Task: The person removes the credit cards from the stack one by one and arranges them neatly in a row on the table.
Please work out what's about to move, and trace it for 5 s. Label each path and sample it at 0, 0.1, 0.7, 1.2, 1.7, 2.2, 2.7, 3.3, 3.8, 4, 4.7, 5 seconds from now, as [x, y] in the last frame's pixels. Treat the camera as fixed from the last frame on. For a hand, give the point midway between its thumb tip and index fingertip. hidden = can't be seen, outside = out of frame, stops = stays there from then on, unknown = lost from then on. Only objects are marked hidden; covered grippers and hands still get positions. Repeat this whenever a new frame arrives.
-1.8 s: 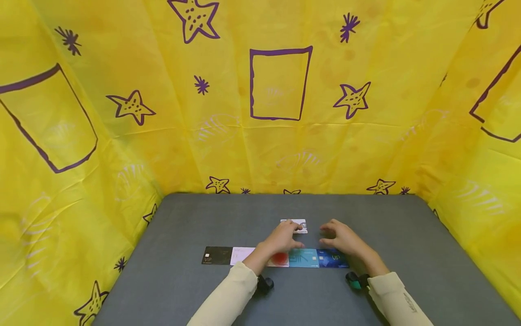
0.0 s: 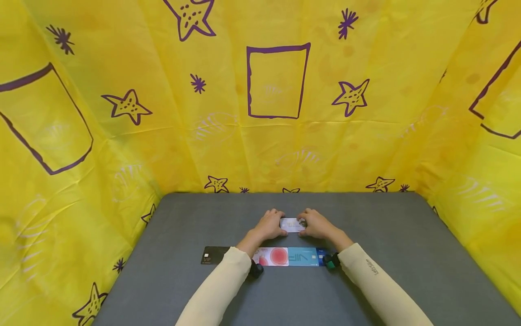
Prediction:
white illustrated credit card: [292, 225] [292, 225] [292, 226] [292, 226] [294, 225] [298, 220] [302, 213] [308, 209] [317, 210] [323, 213] [342, 227] [347, 236]
left hand: [284, 226] [284, 226] [284, 228] [284, 229] [286, 227] [289, 223] [293, 216] [298, 210] [306, 212] [311, 214] [330, 231] [336, 240]
right hand: [295, 230] [296, 230] [296, 229] [296, 230] [298, 229] [302, 223] [306, 217] [312, 212] [322, 214] [328, 215] [347, 231] [351, 240]

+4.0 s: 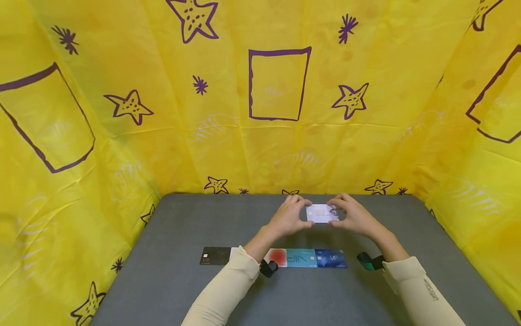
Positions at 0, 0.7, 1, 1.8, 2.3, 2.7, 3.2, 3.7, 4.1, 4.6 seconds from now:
white illustrated credit card: [322, 214] [341, 229] [346, 237] [355, 253] [358, 257] stops
left hand: [310, 215] [329, 232] [335, 241] [344, 257] [348, 260] stops
right hand: [327, 216] [346, 232] [350, 241] [359, 257] [362, 263] stops

